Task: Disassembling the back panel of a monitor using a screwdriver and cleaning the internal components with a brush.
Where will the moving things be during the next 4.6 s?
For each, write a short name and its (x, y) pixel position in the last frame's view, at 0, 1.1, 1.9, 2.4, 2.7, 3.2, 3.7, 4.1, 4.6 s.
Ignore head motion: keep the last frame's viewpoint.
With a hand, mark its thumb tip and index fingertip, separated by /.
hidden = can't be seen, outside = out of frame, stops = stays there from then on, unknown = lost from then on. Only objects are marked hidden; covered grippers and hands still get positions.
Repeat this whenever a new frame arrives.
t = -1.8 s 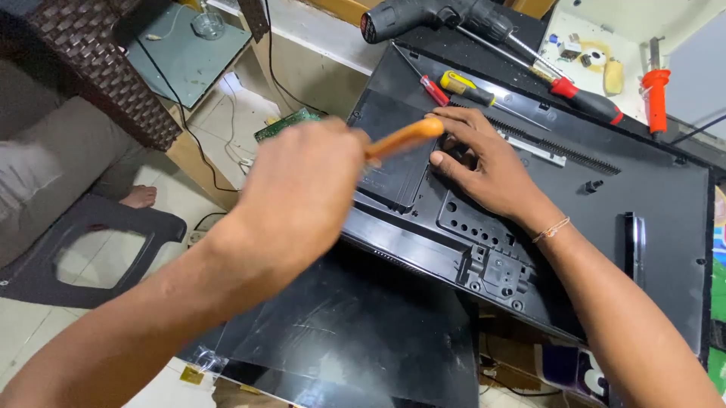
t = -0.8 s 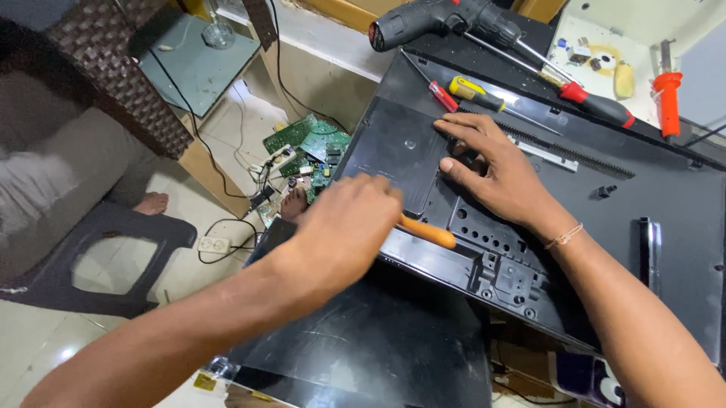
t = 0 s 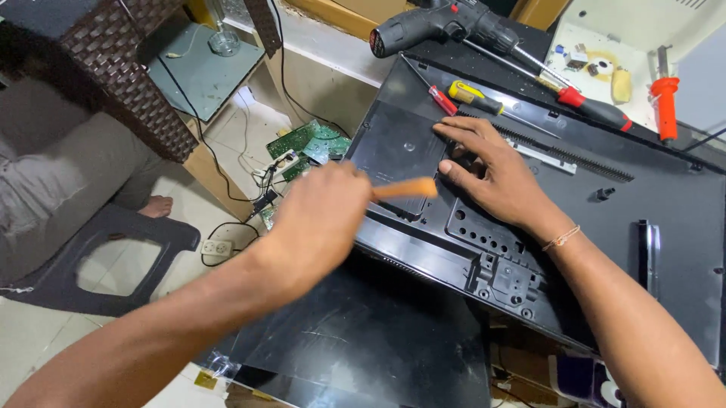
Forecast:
orange-handled paintbrush: (380, 192) (398, 132) (408, 96) (429, 129) (396, 206) (247, 250) (259, 249) (239, 250) (341, 197)
left hand: (345, 198)/(352, 199) (370, 138)/(371, 132) (377, 108)/(383, 103) (413, 145)/(429, 141) (384, 225)/(402, 215) (311, 256)/(314, 240) (325, 258)/(325, 250) (295, 276)/(296, 256) (362, 257)/(341, 237)
right hand: (440, 161)/(434, 126) (440, 169)/(438, 136) (444, 170)/(433, 132) (441, 171)/(436, 135) (443, 172)/(437, 131) (444, 173)/(438, 131) (450, 170)/(442, 132) (595, 147)/(590, 127) (596, 201)/(620, 178)

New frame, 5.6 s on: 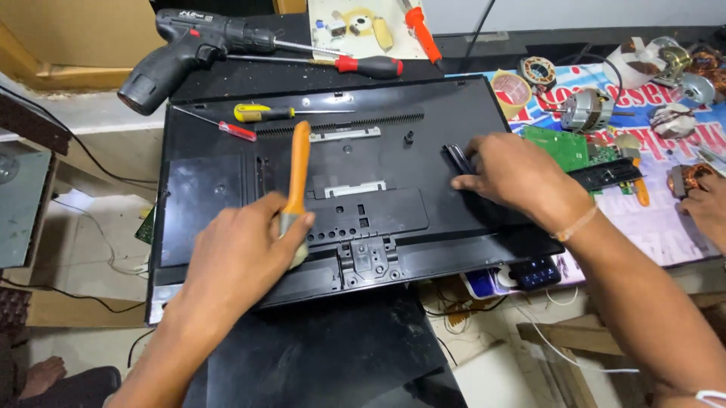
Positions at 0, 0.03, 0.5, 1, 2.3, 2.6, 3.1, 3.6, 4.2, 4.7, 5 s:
orange-handled paintbrush: (296, 195) (306, 188) (345, 156) stops
black plastic cover strip: (471, 184) (470, 182) (436, 170) (269, 185) (217, 183) (211, 176) (202, 190) (219, 195) (224, 207) stops
left hand: (305, 219)/(284, 222) (315, 212)/(294, 215) (349, 262)/(360, 244) unknown
right hand: (459, 185)/(475, 162) (468, 183)/(474, 163) (444, 158)/(441, 150) (288, 150)/(298, 154) (265, 140)/(272, 133) (271, 137)/(271, 126) (268, 148)/(262, 140) (266, 149)/(261, 137) (262, 158)/(249, 147) (268, 178)/(246, 151) (271, 182)/(245, 153)

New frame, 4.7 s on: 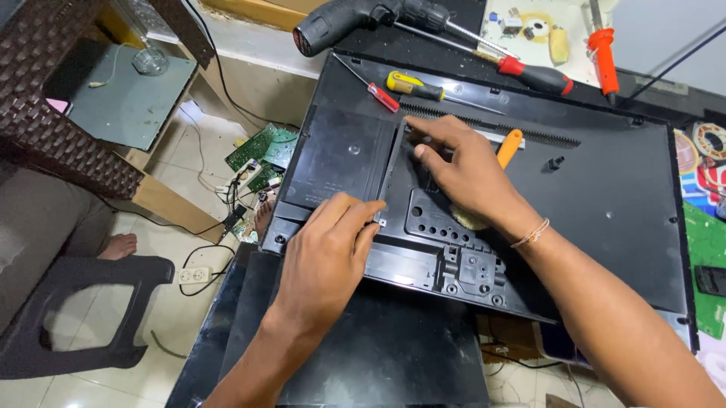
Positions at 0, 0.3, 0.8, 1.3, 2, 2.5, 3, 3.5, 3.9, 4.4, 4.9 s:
black plastic cover strip: (391, 168) (389, 167) (390, 170) (388, 169) (383, 168) (384, 167) (381, 168) (372, 173) (378, 173) (378, 176) (386, 170)
left hand: (375, 227)/(384, 208) (373, 228)/(384, 210) (376, 233)/(382, 216) (377, 232)/(384, 213) (378, 231)/(381, 210) (377, 225)/(380, 209) (374, 226)/(363, 190) (374, 223)/(365, 193) (374, 222)/(374, 193) (371, 230)/(374, 196) (367, 238)/(379, 206)
right hand: (418, 151)/(407, 117) (417, 156)/(403, 119) (419, 153)/(409, 117) (420, 150)/(408, 122) (421, 164)/(395, 129) (414, 162)/(395, 123) (392, 166)/(390, 125) (387, 160)/(376, 153) (388, 160)/(376, 152) (427, 189)/(372, 156) (421, 233)/(400, 210)

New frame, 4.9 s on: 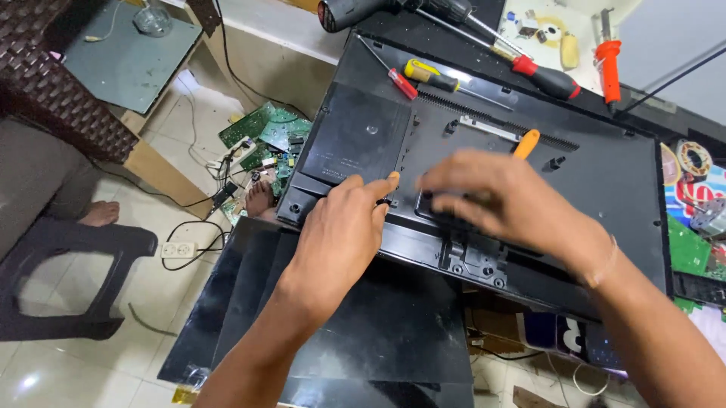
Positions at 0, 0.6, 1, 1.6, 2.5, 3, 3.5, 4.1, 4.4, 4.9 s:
right hand: (436, 208)/(417, 184) (437, 259)/(440, 254) (431, 253)/(441, 253) (450, 231)/(452, 234) (408, 201)/(408, 196) (402, 203)/(401, 200) (403, 202)/(401, 197) (401, 205)/(397, 199) stops

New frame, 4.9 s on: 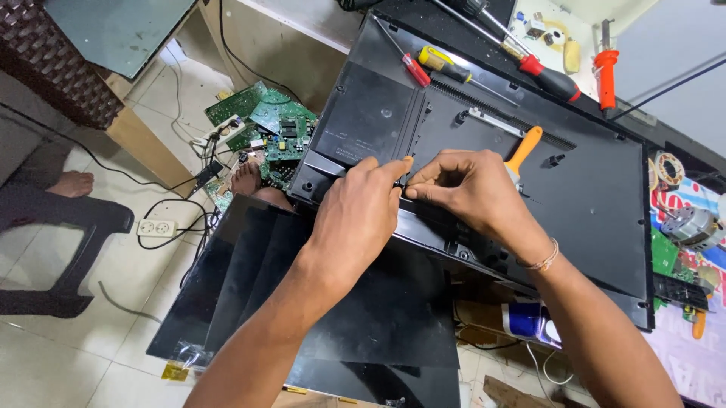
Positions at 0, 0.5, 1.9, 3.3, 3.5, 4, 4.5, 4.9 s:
right hand: (411, 198)/(413, 189) (418, 202)/(418, 186) (460, 221)/(462, 218) (474, 143)/(477, 144) (459, 112)/(462, 116) (442, 110)/(442, 117) stops

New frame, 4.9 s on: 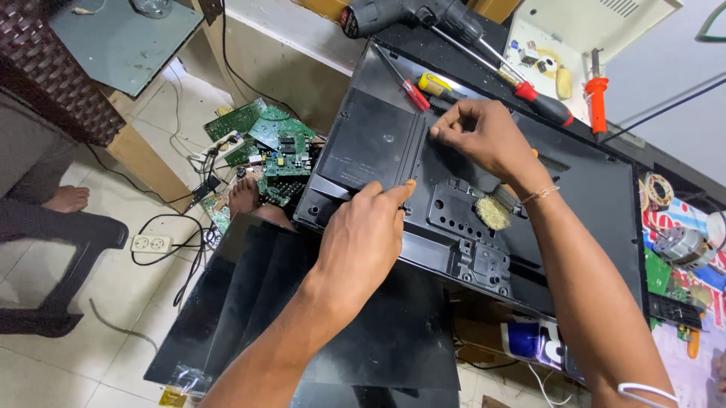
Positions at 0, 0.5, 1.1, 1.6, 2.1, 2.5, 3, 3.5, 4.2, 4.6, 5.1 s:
black plastic cover strip: (413, 152) (415, 154) (417, 154) (416, 154) (420, 162) (431, 164) (450, 167) (450, 167) hidden hidden hidden
yellow and black screwdriver: (454, 96) (454, 96) (454, 96) (464, 95) (525, 114) (544, 198) (490, 165) (521, 172) (534, 168) (510, 159) (503, 157)
left hand: (395, 213)/(409, 189) (397, 213)/(410, 190) (393, 216)/(406, 185) (397, 218)/(408, 189) (402, 213)/(405, 182) (466, 159)/(443, 140) (409, 96)/(408, 111) (443, 111)/(437, 110) (506, 158)/(531, 103) (492, 147)/(507, 101) (488, 146)/(500, 99)
right hand: (440, 130)/(441, 132) (437, 131)/(438, 131) (448, 80)/(452, 81) (470, 107)/(465, 92) (501, 93)/(480, 78) (475, 155)/(447, 143) (464, 238)/(445, 231) (453, 233)/(442, 227) (443, 205)/(448, 203) (434, 204)/(445, 210) (432, 207)/(440, 209)

